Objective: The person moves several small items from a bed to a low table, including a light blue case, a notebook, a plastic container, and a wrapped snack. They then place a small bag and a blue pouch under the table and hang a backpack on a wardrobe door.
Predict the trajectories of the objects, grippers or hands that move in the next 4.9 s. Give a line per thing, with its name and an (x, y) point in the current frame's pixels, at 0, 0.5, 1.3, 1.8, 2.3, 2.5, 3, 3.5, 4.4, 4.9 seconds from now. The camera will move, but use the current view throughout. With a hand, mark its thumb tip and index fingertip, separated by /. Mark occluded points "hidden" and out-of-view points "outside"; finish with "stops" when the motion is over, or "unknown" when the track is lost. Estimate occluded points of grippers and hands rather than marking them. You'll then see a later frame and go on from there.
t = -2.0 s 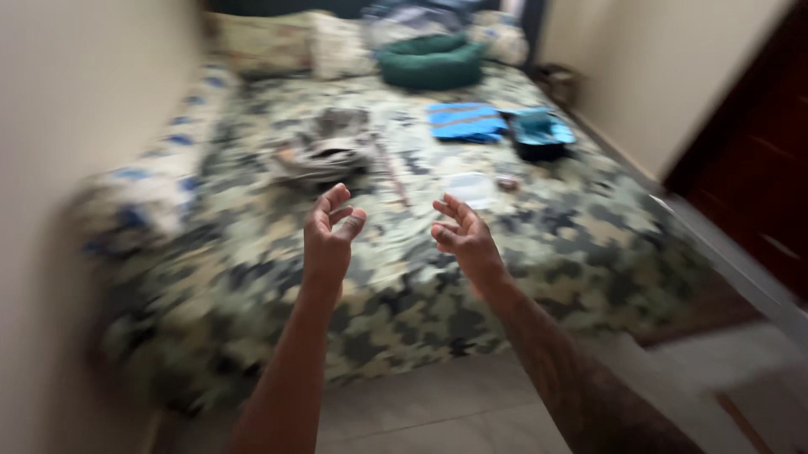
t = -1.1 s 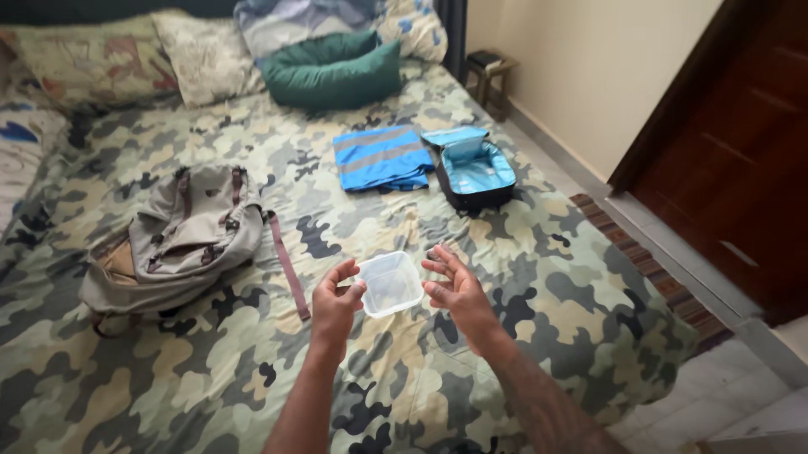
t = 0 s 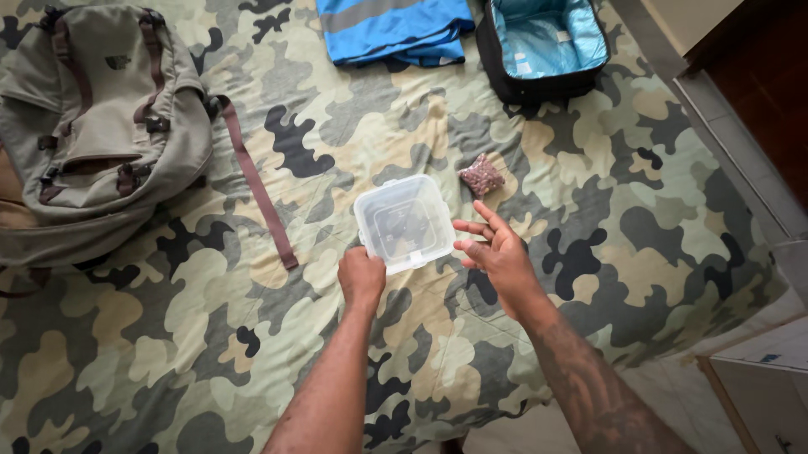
clear plastic container: (404, 224) (405, 235) (492, 302) outside hidden hidden hidden hidden hidden hidden
left hand: (375, 258)/(374, 258) (346, 291)/(352, 292) (216, 438)/(280, 393) outside unknown
right hand: (465, 242)/(477, 204) (538, 248)/(535, 203) (630, 365)/(583, 277) unknown

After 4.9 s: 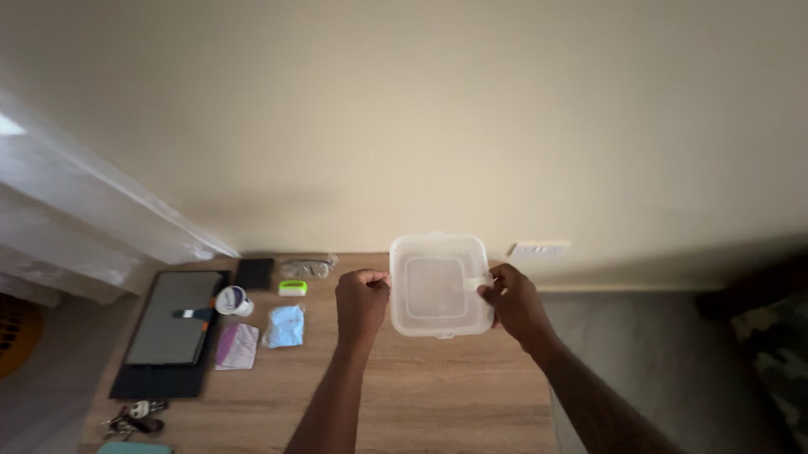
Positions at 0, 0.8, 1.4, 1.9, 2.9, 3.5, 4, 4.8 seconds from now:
clear plastic container: (439, 285) (421, 270) (423, 267) (420, 266) (356, 275) (356, 275) hidden hidden
clear lid with blue seal: (436, 280) (436, 280) (436, 280) (426, 278) (363, 271) hidden hidden hidden
left hand: (385, 278)/(388, 275) (388, 268)/(390, 266) (385, 260)/(387, 262) (385, 253)/(392, 268) (319, 259)/(322, 275) (499, 189)/(483, 169) unknown
right hand: (482, 286)/(485, 282) (453, 268)/(452, 271) (458, 264)/(464, 261) (451, 267)/(450, 263) (399, 266)/(410, 259) (631, 259)/(631, 227) unknown

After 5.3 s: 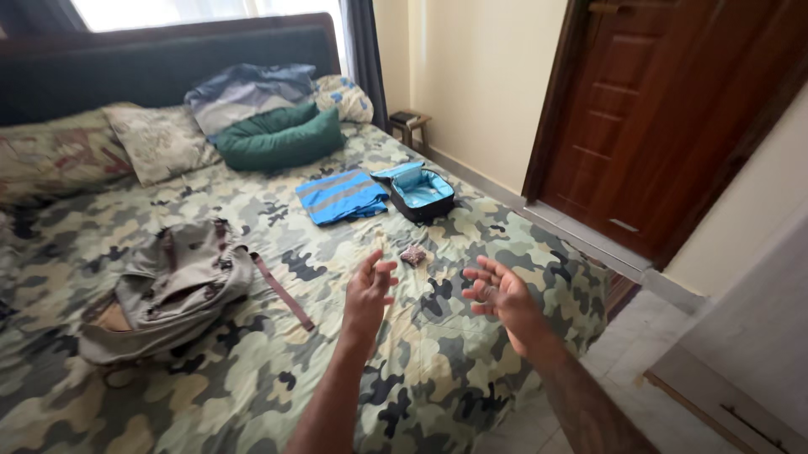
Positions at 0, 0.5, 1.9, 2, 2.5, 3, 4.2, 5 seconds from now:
small wrapped reddish snack packet: (413, 256) (413, 256) (412, 249) (417, 248) (421, 187) (431, 170) outside hidden
left hand: (385, 262)/(380, 252) (416, 193)/(408, 193) (419, 258)/(416, 247) (418, 255)/(414, 243) (426, 198)/(409, 178) (425, 174)/(414, 170) outside unknown
right hand: (477, 280)/(479, 260) (472, 194)/(469, 186) (436, 250)/(438, 240) (438, 245)/(441, 236) (425, 193)/(418, 194) (431, 175)/(427, 170) outside unknown

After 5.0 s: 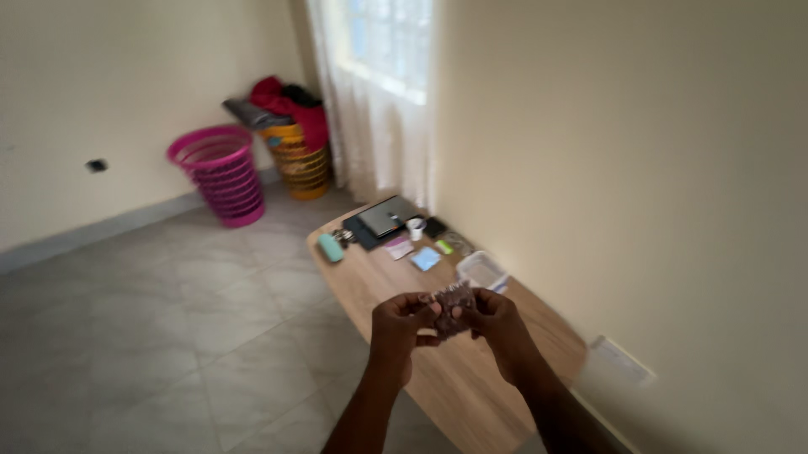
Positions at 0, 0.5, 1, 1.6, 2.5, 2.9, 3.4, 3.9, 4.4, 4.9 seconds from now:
small wrapped reddish snack packet: (453, 309) (359, 152) (410, 139) (445, 194) (440, 215) (444, 217) (449, 205) (449, 205) hidden hidden
light blue item in plastic wrap: (425, 259) (425, 259) (425, 259) (425, 259) (425, 259) (425, 259) (425, 259) (432, 242) (418, 212) hidden
left hand: (436, 302)/(434, 299) (384, 202)/(387, 199) (422, 195)/(426, 197) (440, 238)/(444, 240) (440, 250)/(439, 249) (442, 249)/(439, 248) (436, 243)/(439, 235) (422, 258)/(433, 248) (450, 221)/(454, 208) (489, 147)/(500, 124)
right hand: (456, 309)/(455, 307) (397, 208)/(399, 213) (429, 197)/(437, 199) (456, 249)/(461, 254) (438, 292)/(456, 274) (439, 294)/(456, 275) (440, 290)/(457, 273) (444, 303)/(461, 294) (447, 246)/(465, 232) (483, 172)/(513, 156)

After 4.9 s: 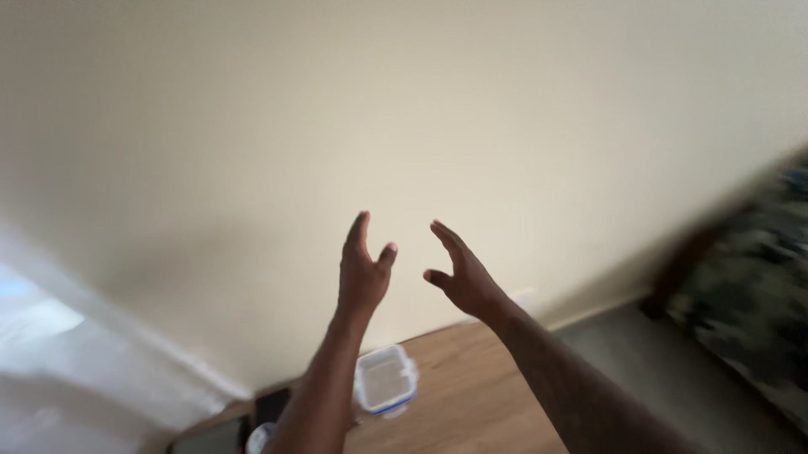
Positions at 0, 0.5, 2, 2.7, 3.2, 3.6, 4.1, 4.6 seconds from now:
left hand: (394, 245)/(364, 214) (792, 182)/(753, 129) unknown
right hand: (426, 275)/(434, 227) outside unknown

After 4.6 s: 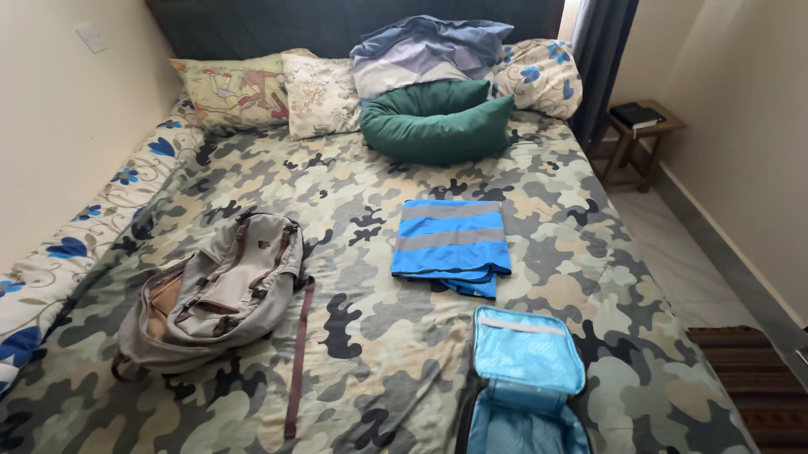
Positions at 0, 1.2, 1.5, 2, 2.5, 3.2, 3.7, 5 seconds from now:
grey lunch bag with light blue lining: (524, 416) (498, 413) (502, 436) (501, 453) (492, 446) (499, 415) (466, 312) outside
left hand: (436, 449)/(440, 442) (462, 369)/(460, 357) (453, 379)/(458, 365) (440, 405)/(452, 390) (444, 411)/(438, 394) (457, 383)/(455, 375) (343, 312)/(368, 286) unknown
right hand: (541, 415)/(542, 408) (554, 380)/(552, 365) (562, 386)/(556, 378) (574, 423)/(554, 404) (554, 440)/(555, 408) (550, 388)/(540, 385) (572, 301)/(528, 303) unknown

